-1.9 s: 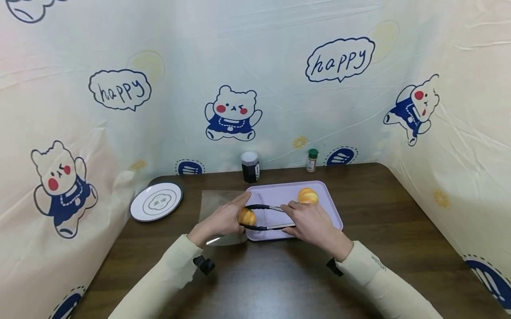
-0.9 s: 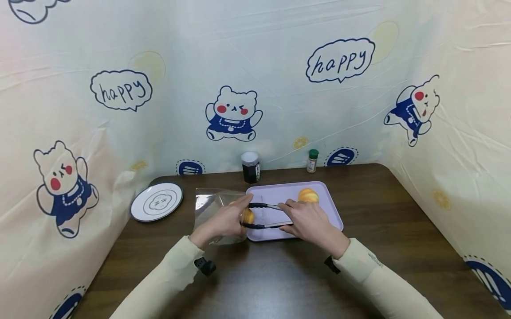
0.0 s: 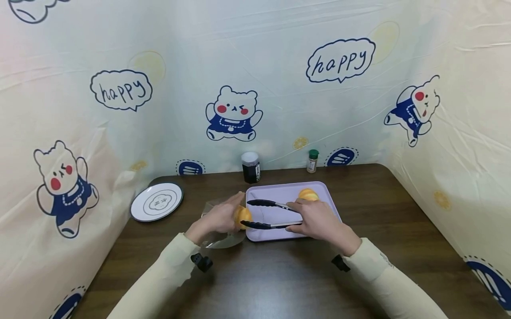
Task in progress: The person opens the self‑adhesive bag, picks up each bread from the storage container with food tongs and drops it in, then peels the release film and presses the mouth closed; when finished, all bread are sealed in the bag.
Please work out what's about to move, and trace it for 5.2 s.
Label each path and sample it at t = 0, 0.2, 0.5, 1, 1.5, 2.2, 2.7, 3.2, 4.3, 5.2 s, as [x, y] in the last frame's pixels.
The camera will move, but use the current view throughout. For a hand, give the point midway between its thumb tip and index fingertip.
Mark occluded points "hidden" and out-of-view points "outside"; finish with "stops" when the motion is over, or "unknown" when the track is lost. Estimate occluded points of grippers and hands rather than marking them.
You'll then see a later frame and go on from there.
black-tipped metal tongs: [281, 215] [287, 214] [298, 206] [315, 200] [332, 204] [337, 205] [326, 202] [302, 207] [286, 213] [283, 215]
clear self-adhesive plastic bag: [223, 222] [222, 223] [222, 224] [221, 223] [221, 224] [221, 224] [222, 221] [222, 219] [217, 212] [217, 210]
golden striped bread roll: [308, 196] [308, 196] [308, 196] [308, 196] [308, 196] [308, 198] [294, 194] [266, 203] [251, 214] [249, 214]
left hand: [233, 211] [232, 209] [229, 205] [226, 204] [226, 205] [227, 208] [232, 218] [232, 214] [236, 215] [237, 212]
right hand: [280, 218] [286, 216] [297, 209] [317, 205] [334, 207] [338, 210] [328, 206] [305, 210] [286, 215] [282, 216]

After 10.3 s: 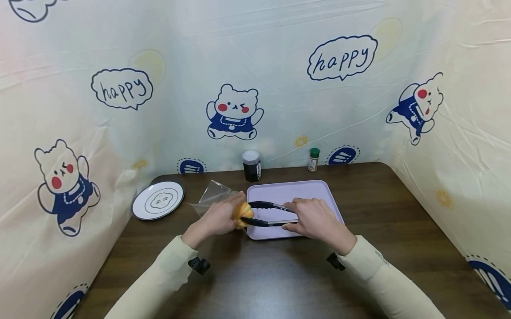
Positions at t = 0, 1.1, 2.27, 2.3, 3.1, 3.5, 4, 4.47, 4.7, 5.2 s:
black-tipped metal tongs: [278, 214] [302, 202] [358, 196] [358, 196] [357, 200] [365, 205] stops
clear self-adhesive plastic bag: [217, 203] [221, 211] [224, 212] [224, 212] [234, 203] [240, 204] [247, 202] [253, 204] [257, 205] [269, 211]
golden striped bread roll: hidden [234, 221] [232, 219] [232, 218] [240, 208] [245, 207] [253, 207] [258, 208] [263, 205] [279, 200]
golden striped bread roll: [245, 213] [240, 211] [239, 208] [239, 207] [247, 196] [252, 197] [259, 195] [262, 195] [265, 190] [270, 185]
left hand: [233, 208] [228, 204] [225, 199] [225, 198] [230, 189] [235, 189] [241, 187] [246, 188] [248, 184] [243, 185]
right hand: [277, 218] [301, 205] [357, 201] [357, 201] [351, 196] [321, 196] [274, 211] [263, 208] [269, 199] [280, 183]

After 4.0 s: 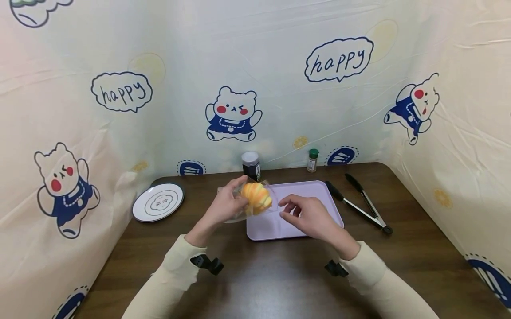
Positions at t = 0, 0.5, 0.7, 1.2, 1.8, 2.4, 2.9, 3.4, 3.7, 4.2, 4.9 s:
clear self-adhesive plastic bag: [246, 203] [252, 204] [256, 206] [268, 212] [277, 213] [274, 211] [269, 214] [268, 211] [264, 213] [269, 217] [280, 229]
golden striped bread roll: [252, 207] [256, 209] [262, 205] [278, 200] [284, 200] [270, 214] [276, 192] [275, 185] [273, 186] [262, 205] [275, 219]
golden striped bread roll: [258, 196] [260, 196] [263, 190] [268, 185] [267, 191] [269, 196] [269, 205] [267, 197] [264, 198] [267, 189] [271, 198]
right hand: [273, 212] [261, 209] [268, 199] [278, 183] [280, 181] [285, 180] [283, 180] [279, 198] [278, 200] [279, 193] [279, 189]

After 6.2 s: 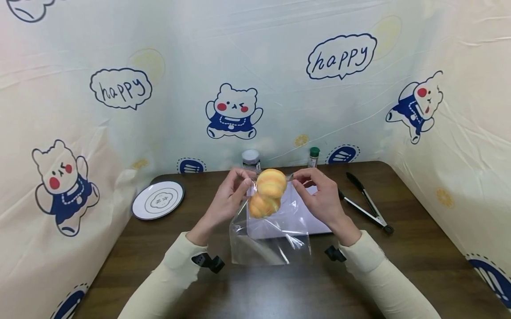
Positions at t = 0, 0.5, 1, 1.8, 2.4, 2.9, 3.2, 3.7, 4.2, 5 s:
clear self-adhesive plastic bag: [271, 220] [264, 208] [256, 201] [273, 218] [275, 219] [259, 223] [273, 220] [281, 210] [281, 212] [270, 211]
golden striped bread roll: [262, 206] [257, 190] [247, 184] [260, 199] [264, 202] [260, 204] [265, 204] [270, 200] [271, 202] [265, 202]
golden striped bread roll: [271, 183] [261, 167] [249, 161] [269, 178] [269, 178] [271, 184] [274, 183] [277, 180] [275, 182] [279, 188]
left hand: [243, 180] [229, 170] [215, 166] [233, 181] [234, 181] [237, 182] [240, 187] [242, 194] [247, 189] [255, 200]
right hand: [287, 180] [284, 186] [278, 197] [281, 178] [285, 180] [279, 183] [284, 180] [288, 174] [289, 176] [285, 175]

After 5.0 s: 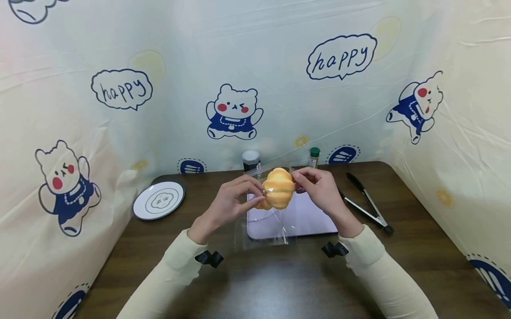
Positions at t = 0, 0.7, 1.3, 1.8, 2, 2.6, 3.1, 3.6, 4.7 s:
clear self-adhesive plastic bag: [270, 211] [278, 200] [280, 203] [279, 207] [282, 210] [281, 204] [278, 204] stops
golden striped bread roll: [264, 202] [278, 202] [280, 205] stops
left hand: [255, 201] [247, 206] [250, 210] [257, 202] [259, 201] [265, 200] [264, 201] [259, 207] [269, 202]
right hand: [284, 175] [296, 168] [295, 169] [295, 170] [296, 169] [296, 168] [295, 169] [293, 171] [296, 166]

